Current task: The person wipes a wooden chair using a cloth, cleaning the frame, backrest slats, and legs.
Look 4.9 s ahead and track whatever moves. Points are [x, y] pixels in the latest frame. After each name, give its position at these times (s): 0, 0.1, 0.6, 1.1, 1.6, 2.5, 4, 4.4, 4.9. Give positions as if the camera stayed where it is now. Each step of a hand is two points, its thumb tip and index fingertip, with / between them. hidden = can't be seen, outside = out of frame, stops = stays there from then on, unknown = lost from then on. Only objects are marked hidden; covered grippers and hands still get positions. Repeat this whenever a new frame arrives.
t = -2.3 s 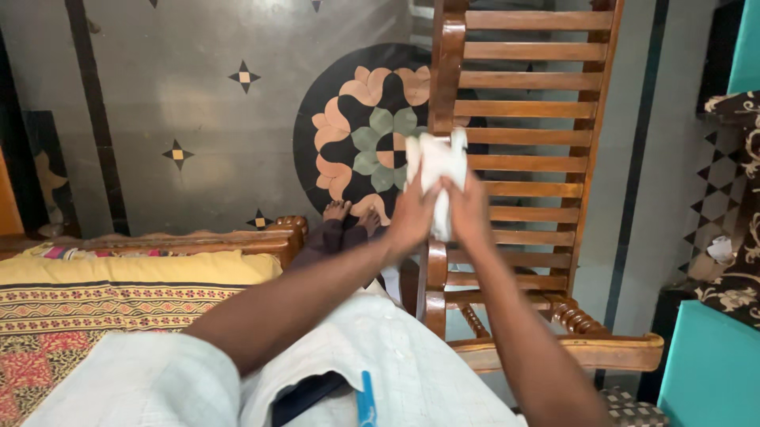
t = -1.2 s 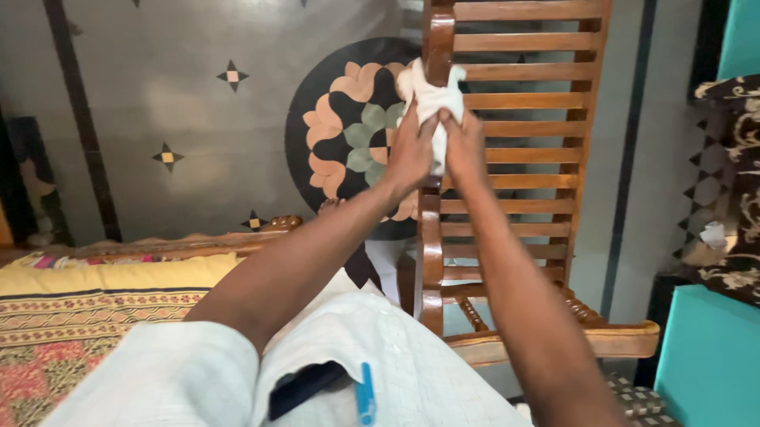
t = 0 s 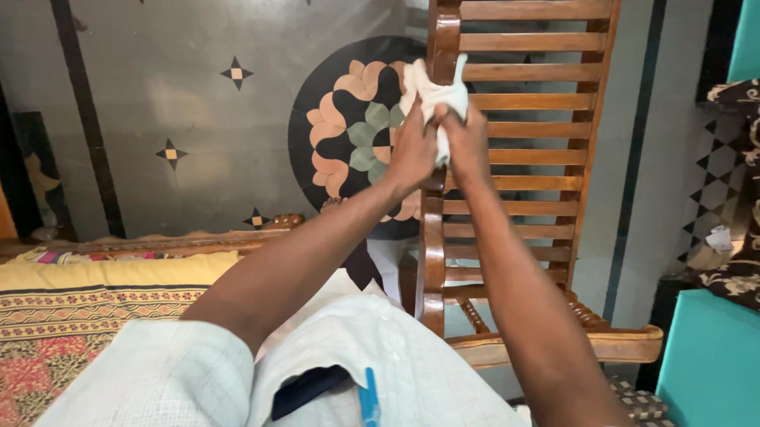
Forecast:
white cloth: [437, 97] [439, 129] [437, 93] [443, 95] [445, 120] outside [473, 10] [442, 158] [454, 48]
left hand: [438, 126]/[429, 98] [437, 159]/[429, 130] [434, 119]/[431, 98] [434, 117]/[438, 103] [440, 144]/[423, 108] outside outside [447, 175]/[429, 148] [468, 66]/[452, 44]
right hand: [442, 113]/[438, 113] [441, 150]/[438, 146] [441, 113]/[441, 105] [446, 115]/[446, 106] [455, 141]/[450, 138] outside outside [456, 164]/[448, 160] [479, 20]/outside

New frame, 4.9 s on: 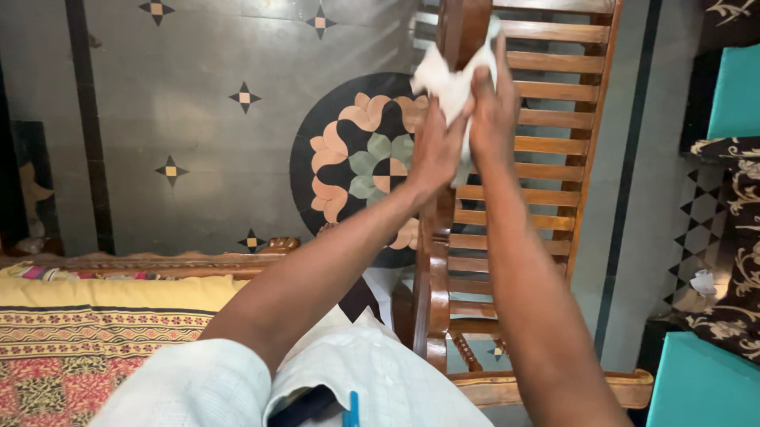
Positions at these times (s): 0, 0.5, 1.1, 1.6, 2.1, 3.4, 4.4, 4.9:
white cloth: [456, 88] [462, 64] [430, 224] [431, 206] [443, 105] [456, 90] [461, 122] [471, 52]
left hand: [469, 105]/[454, 83] [470, 27]/[460, 26] [438, 242]/[440, 234] [442, 231]/[437, 213] [444, 127]/[438, 105] [463, 94]/[467, 97] [466, 147]/[447, 122] [485, 77]/[477, 60]
right hand: [480, 65]/[497, 36] [496, 6]/[495, 7] [444, 230]/[440, 218] [449, 221]/[450, 195] [457, 118]/[476, 83] [474, 85]/[462, 94] [479, 144]/[467, 145] [498, 63]/[483, 69]

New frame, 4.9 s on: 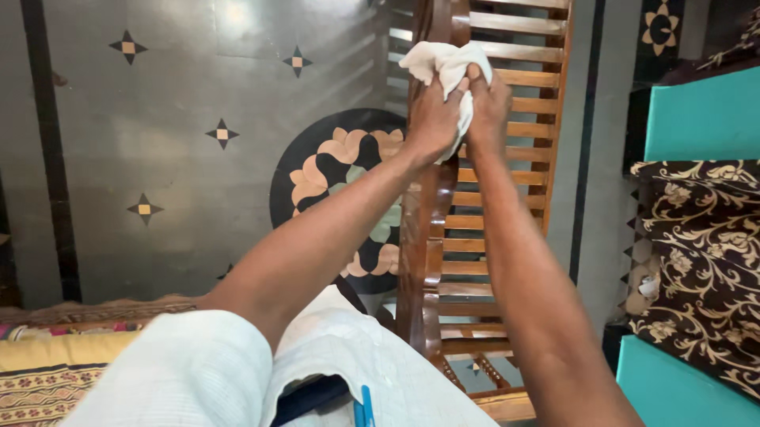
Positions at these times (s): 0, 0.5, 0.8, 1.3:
white cloth: [450, 69] [444, 175] [430, 81] [434, 89]
left hand: [463, 91]/[454, 77] [448, 192]/[443, 165] [444, 108]/[430, 78] [451, 114]/[441, 101]
right hand: [474, 79]/[460, 84] [458, 178]/[454, 168] [453, 92]/[441, 96] [455, 98]/[452, 94]

